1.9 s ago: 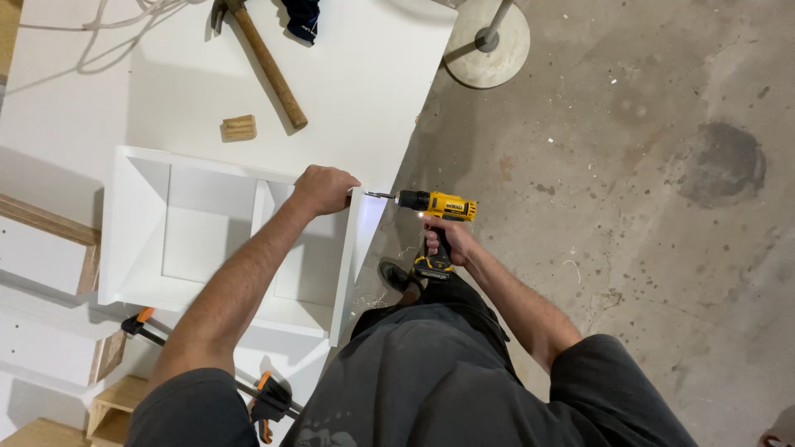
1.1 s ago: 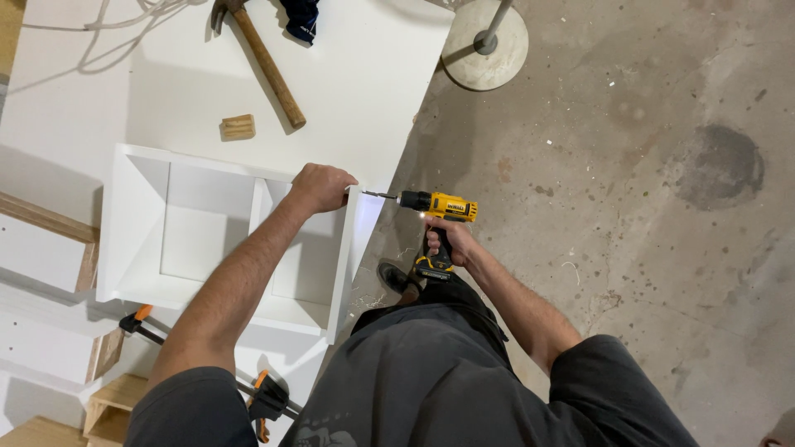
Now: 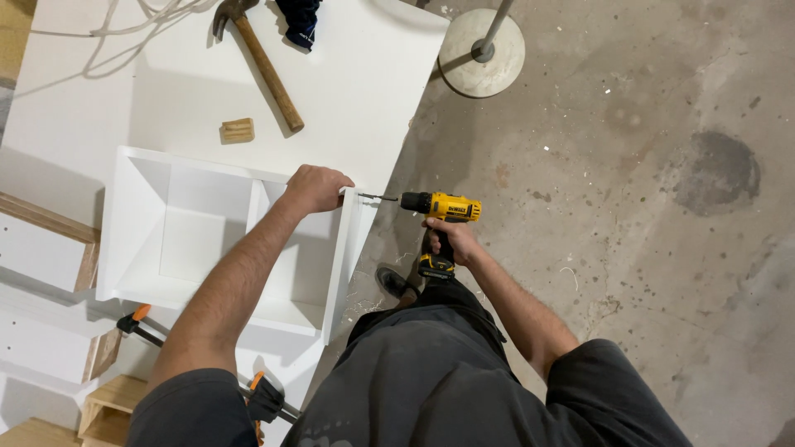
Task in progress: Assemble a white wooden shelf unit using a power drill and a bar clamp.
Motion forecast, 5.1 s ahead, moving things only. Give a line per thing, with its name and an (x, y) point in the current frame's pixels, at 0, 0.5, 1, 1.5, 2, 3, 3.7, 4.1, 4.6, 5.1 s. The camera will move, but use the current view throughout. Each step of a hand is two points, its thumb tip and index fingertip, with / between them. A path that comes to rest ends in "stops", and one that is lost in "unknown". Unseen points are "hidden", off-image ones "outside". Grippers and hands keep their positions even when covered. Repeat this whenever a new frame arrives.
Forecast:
yellow and black cordless drill: (445, 220) (447, 217) (444, 246) (422, 339) (410, 338) (412, 331) (412, 331) (413, 329) stops
white panel with protruding screws: (343, 264) (342, 264) (339, 265) (341, 253) (342, 239) stops
left hand: (338, 198)/(348, 194) (338, 202)/(353, 184) (324, 308)/(329, 263) (315, 324)/(343, 303) (326, 314)/(344, 288) stops
right hand: (425, 220)/(429, 227) (425, 220)/(437, 235) (422, 257)/(435, 268) (399, 343)/(409, 362) (387, 340)/(395, 365) (394, 334)/(395, 341) (396, 335)/(396, 341) (397, 333)/(399, 339) stops

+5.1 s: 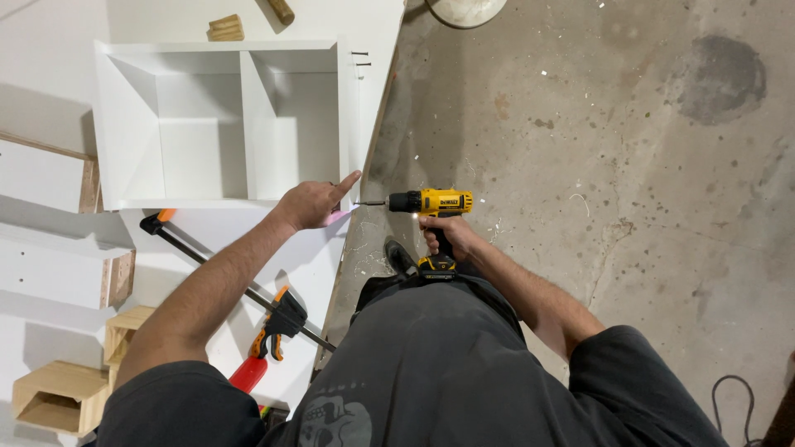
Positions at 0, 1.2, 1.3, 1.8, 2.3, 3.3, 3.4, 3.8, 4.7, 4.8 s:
left hand: (340, 212)/(359, 173) (364, 207)/(360, 195) (366, 206)/(358, 202) (363, 203)/(354, 201) (347, 218)/(330, 197) (345, 212)/(330, 204) (343, 214)/(330, 204) (352, 209)/(335, 173) (353, 208)/(351, 174) (353, 208)/(351, 173)
right hand: (420, 220)/(422, 227) (425, 221)/(427, 228) (424, 221)/(429, 229) (424, 217)/(435, 236) (409, 220)/(416, 230) (412, 215)/(414, 225) (413, 216)/(416, 225) (415, 214)/(418, 224) stops

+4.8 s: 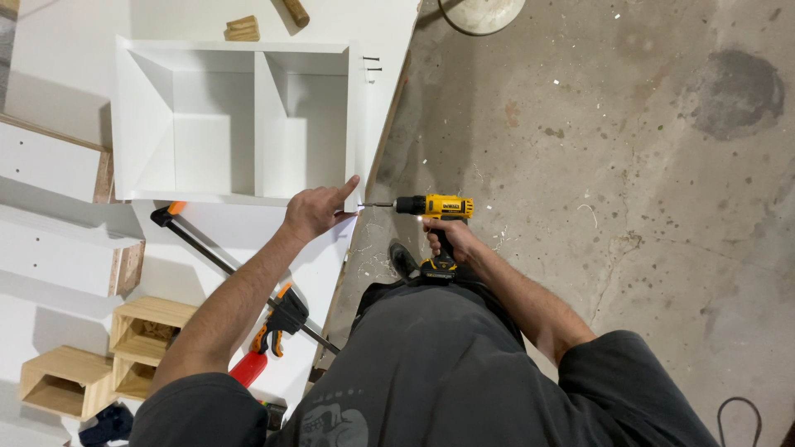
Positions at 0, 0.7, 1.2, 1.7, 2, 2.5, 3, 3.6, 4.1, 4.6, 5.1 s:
yellow and black cordless drill: (440, 219) (443, 219) (446, 219) (448, 219) (464, 211) (503, 134) (550, 15) outside outside outside outside
white panel with protruding screws: (354, 127) (356, 126) (353, 128) (351, 132) (351, 131) (360, 102) outside (174, 21) (151, 28) (160, 52) (153, 22)
left hand: (357, 211)/(357, 177) (356, 211)/(358, 178) (357, 210)/(357, 178) (357, 214)/(356, 179) (362, 231)/(356, 179) (364, 150)/(354, 145) (341, 2)/(326, 11) (187, 9)/(173, 21) (156, 15)/(157, 25) (180, 37)/(174, 50) outside/(180, 28)
right hand: (423, 221)/(427, 230) (428, 221)/(428, 230) (428, 221)/(429, 229) (427, 224)/(433, 230) (441, 213)/(447, 220) (481, 140)/(480, 148) (531, 25)/(527, 38) outside outside outside outside

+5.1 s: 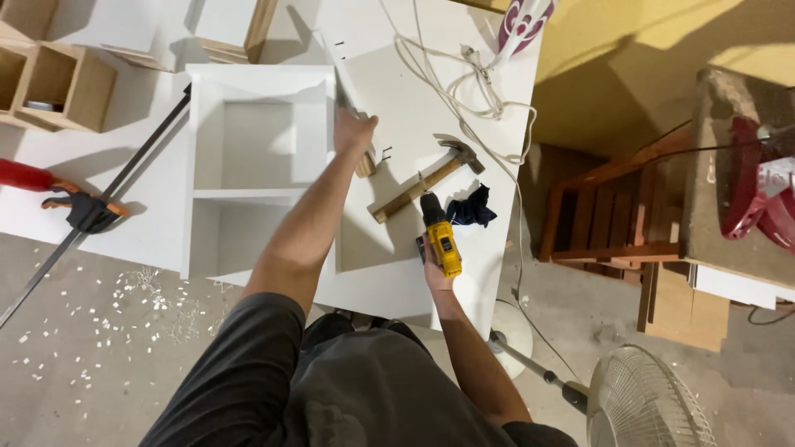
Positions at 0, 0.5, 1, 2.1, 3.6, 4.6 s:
white panel with protruding screws: (348, 97) (348, 95) (348, 94) (356, 112) stops
left hand: (377, 120)/(351, 116) (374, 123)/(363, 122) (376, 126)/(365, 126) (260, 197)/(269, 196) unknown
right hand: (428, 239)/(433, 235) (421, 240)/(434, 231) (420, 244)/(433, 236) (372, 303)/(371, 304) (115, 274)/(122, 272) (266, 262)/(277, 244)

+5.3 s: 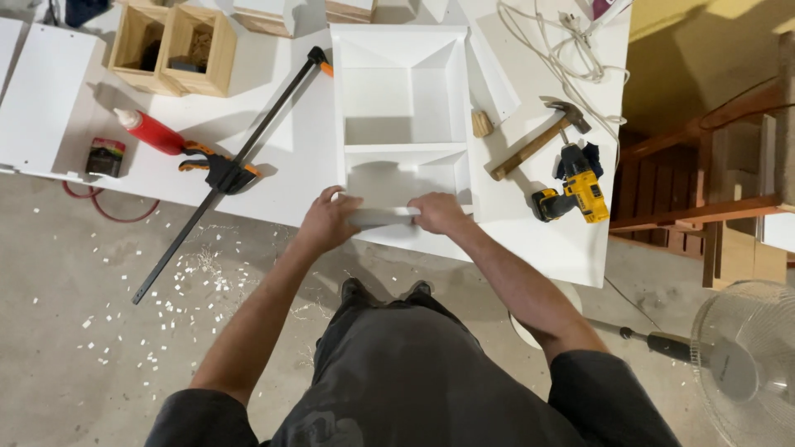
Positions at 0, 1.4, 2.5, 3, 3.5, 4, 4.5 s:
small plain white panel: (385, 216) (406, 215) stops
black and orange bar clamp: (227, 175) (227, 175) (221, 192) (279, 190) (310, 189) stops
left hand: (355, 226)/(359, 200) (359, 228)/(344, 189) (208, 230)/(202, 237) (231, 211)/(222, 207) (260, 195)/(254, 192) stops
right hand: (415, 218)/(412, 213) (460, 227)/(458, 202) (451, 227)/(463, 199) (452, 226)/(465, 199) (480, 205)/(501, 193) (487, 202)/(504, 183) (438, 215)/(450, 207)

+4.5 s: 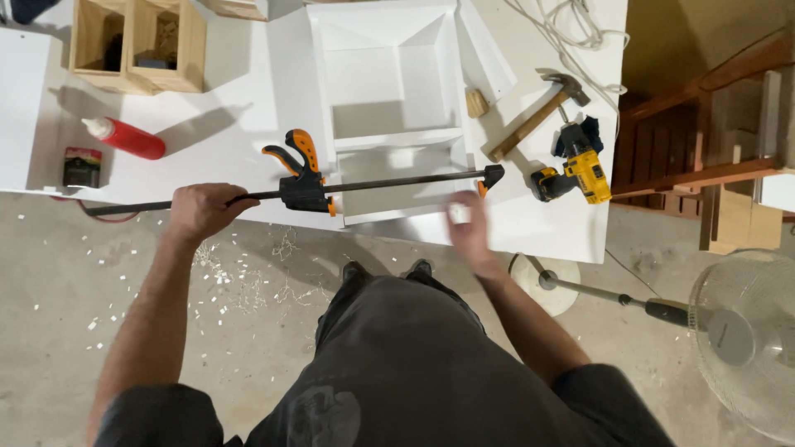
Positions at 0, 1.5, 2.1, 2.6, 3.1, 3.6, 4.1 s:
black and orange bar clamp: (304, 192) (305, 199) (306, 202) (307, 201) (306, 199) (306, 208) (312, 211)
left hand: (253, 202)/(244, 197) (255, 211)/(245, 208) (256, 212)/(246, 211) (282, 219)/(273, 202) (298, 212)/(284, 193) (307, 220)/(293, 214) (311, 221)/(293, 213)
right hand: (441, 206)/(452, 198) (328, 226)/(339, 211) (328, 231)/(337, 210) (416, 193)/(416, 178) (484, 182)/(475, 171) (480, 193)/(472, 184) (481, 191)/(470, 182)

